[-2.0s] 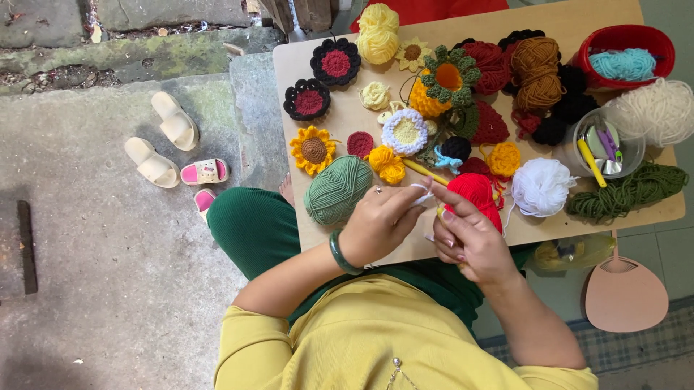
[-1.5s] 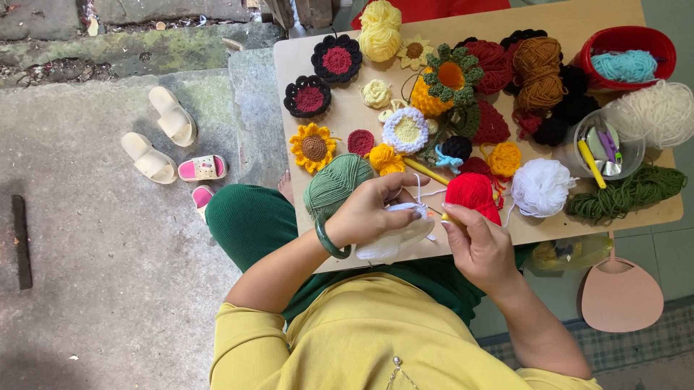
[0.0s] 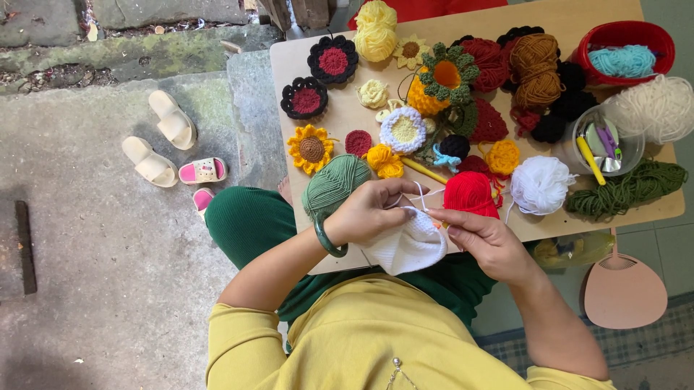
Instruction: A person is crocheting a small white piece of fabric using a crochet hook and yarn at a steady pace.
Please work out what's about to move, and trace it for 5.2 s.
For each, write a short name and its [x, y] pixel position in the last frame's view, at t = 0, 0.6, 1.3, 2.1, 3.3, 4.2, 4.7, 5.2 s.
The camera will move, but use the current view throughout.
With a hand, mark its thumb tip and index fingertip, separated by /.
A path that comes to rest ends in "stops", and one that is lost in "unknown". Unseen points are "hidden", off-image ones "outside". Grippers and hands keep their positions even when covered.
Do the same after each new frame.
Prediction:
white crocheted fabric piece: [408, 245] [410, 236] [413, 217] [413, 235] [379, 241] [420, 239] [418, 240] [411, 248]
left hand: [414, 213]/[428, 190] [409, 217]/[419, 192] [412, 208]/[409, 162] [412, 211]/[424, 180] [403, 229]/[428, 199] [419, 236]/[432, 183] [413, 204]/[424, 179] [415, 224]/[428, 185]
right hand: [446, 229]/[424, 210] [455, 241]/[423, 217] [434, 216]/[422, 195] [445, 227]/[425, 199] [449, 236]/[441, 226] [432, 232]/[436, 233] [430, 231]/[429, 229] [443, 230]/[425, 212]

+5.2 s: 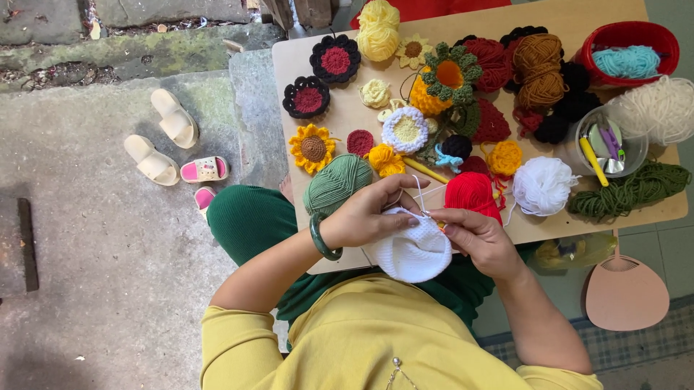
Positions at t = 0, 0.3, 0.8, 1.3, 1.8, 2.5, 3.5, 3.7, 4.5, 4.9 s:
white crocheted fabric piece: [413, 248] [410, 250] [407, 251] [395, 234] [400, 238] [423, 197] [408, 220] [409, 222] [394, 228] [386, 232]
yellow-handled crochet hook: [441, 225] [442, 226] [442, 227] [433, 214] [448, 224] [429, 209] [441, 218] [439, 217] [439, 216] [439, 223]
left hand: [417, 224]/[430, 185] [414, 223]/[431, 188] [409, 226]/[428, 191] [400, 208]/[412, 179] [402, 218]/[414, 187] [416, 197]/[408, 167] [405, 205]/[416, 173] [410, 208]/[423, 181] [401, 218]/[415, 179] [390, 223]/[416, 200]
right hand: [445, 230]/[427, 212] [453, 231]/[428, 218] [448, 231]/[425, 214] [437, 215]/[415, 201] [445, 234]/[417, 216] [434, 215]/[425, 189] [446, 226]/[427, 202] [446, 221]/[426, 199] [443, 223]/[436, 211] [447, 230]/[436, 225]

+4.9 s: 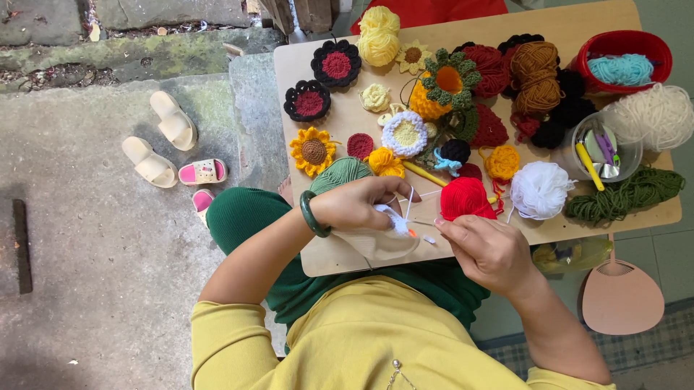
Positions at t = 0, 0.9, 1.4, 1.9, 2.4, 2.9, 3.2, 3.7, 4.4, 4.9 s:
white crocheted fabric piece: [386, 234] [402, 238] [399, 238] [423, 195] [427, 204] [406, 221] [411, 228] [418, 204] [395, 228] [388, 233]
yellow-handled crochet hook: [438, 225] [440, 224] [453, 230] [440, 219] [435, 209] [449, 220] [447, 222] [434, 219] [440, 220] [445, 231]
left hand: [389, 225]/[415, 203] [409, 217]/[423, 189] [407, 217]/[417, 192] [415, 210]/[422, 191] [423, 204]/[414, 161] [403, 203]/[409, 169] [421, 218]/[423, 177] [422, 206]/[433, 185] [406, 219]/[422, 186] [395, 225]/[420, 203]
right hand: [446, 232]/[436, 227] [447, 231]/[424, 217] [454, 238]/[423, 219] [447, 231]/[425, 208] [438, 215]/[431, 194] [448, 227]/[422, 205] [449, 225]/[427, 200] [440, 223]/[426, 199] [442, 225]/[438, 214] [450, 235]/[441, 230]

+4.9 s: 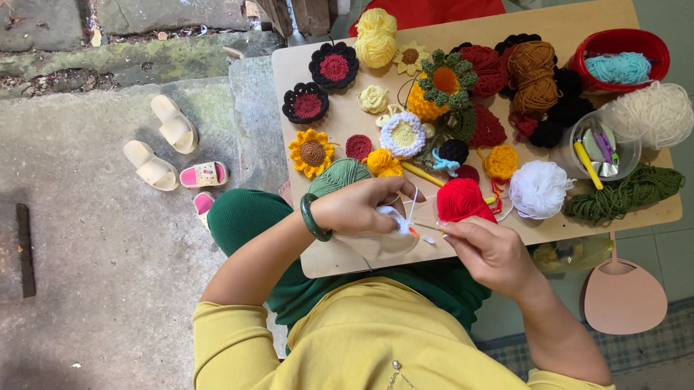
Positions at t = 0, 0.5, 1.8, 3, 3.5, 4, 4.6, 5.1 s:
white crocheted fabric piece: [386, 234] [397, 237] [399, 214] [403, 210] [400, 232] [405, 244] [412, 207] [419, 200]
yellow-handled crochet hook: [442, 231] [445, 232] [450, 216] [442, 215] [430, 220] [439, 225] [452, 223] [430, 202]
left hand: [392, 226]/[418, 203] [410, 227]/[429, 201] [411, 201]/[416, 193] [416, 204]/[415, 195] [423, 225]/[424, 164] [412, 218]/[425, 180] [413, 215]/[419, 186] [418, 196]/[403, 147]
right hand: [448, 235]/[439, 230] [454, 235]/[439, 221] [457, 224]/[447, 205] [443, 222]/[435, 196] [436, 229]/[425, 205] [451, 232]/[425, 218] [453, 236]/[421, 210] [434, 210]/[427, 188]

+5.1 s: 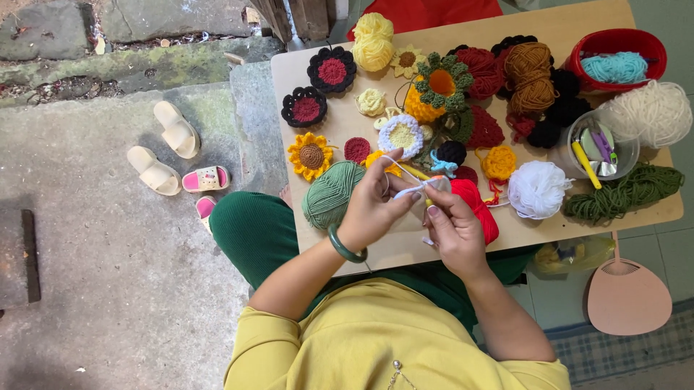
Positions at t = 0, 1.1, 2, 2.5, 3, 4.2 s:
white crocheted fabric piece: [418, 200] [405, 228] [401, 229] [389, 238] [404, 250] [414, 203]
yellow-handled crochet hook: [428, 203] [436, 219] [440, 216] [443, 227] [439, 228] [452, 220]
left hand: [416, 197]/[401, 149] [411, 211]/[423, 186] [408, 220]/[424, 174] [399, 229]/[426, 198] [417, 233]/[442, 193] [418, 210]/[419, 185]
right hand: [432, 210]/[425, 189] [444, 227]/[428, 205] [447, 223]/[443, 212] [453, 234]/[445, 227] [449, 232]/[428, 212] [453, 233]/[426, 205]

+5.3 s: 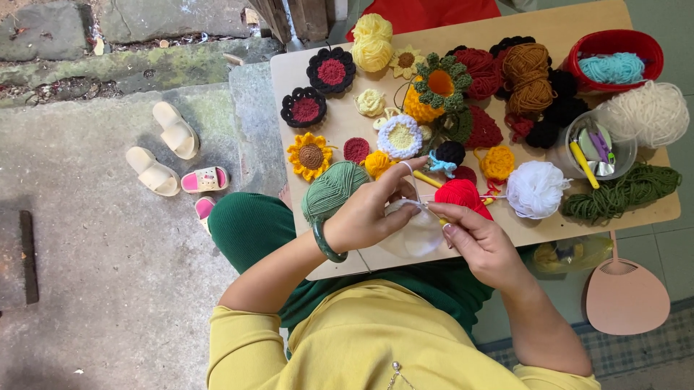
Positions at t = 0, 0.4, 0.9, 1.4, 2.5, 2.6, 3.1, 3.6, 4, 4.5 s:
white crocheted fabric piece: [413, 230] [413, 209] [399, 226] [389, 236] [408, 233] [409, 235] [416, 202] [415, 218] [412, 219] [417, 209]
left hand: [415, 209]/[425, 160] [424, 211]/[426, 159] [407, 220]/[422, 174] [395, 226]/[425, 198] [411, 217]/[421, 189] [409, 217]/[420, 191] [418, 211]/[422, 189] [418, 206]/[414, 160] [409, 207]/[418, 169] [429, 211]/[431, 189]
right hand: [449, 229]/[429, 205] [439, 220]/[433, 187] [440, 227]/[434, 212] [447, 236]/[437, 227] [454, 234]/[429, 216] [454, 237]/[427, 217] [447, 232]/[427, 207] [435, 216]/[425, 195] [452, 231]/[429, 210] [443, 214]/[439, 196]

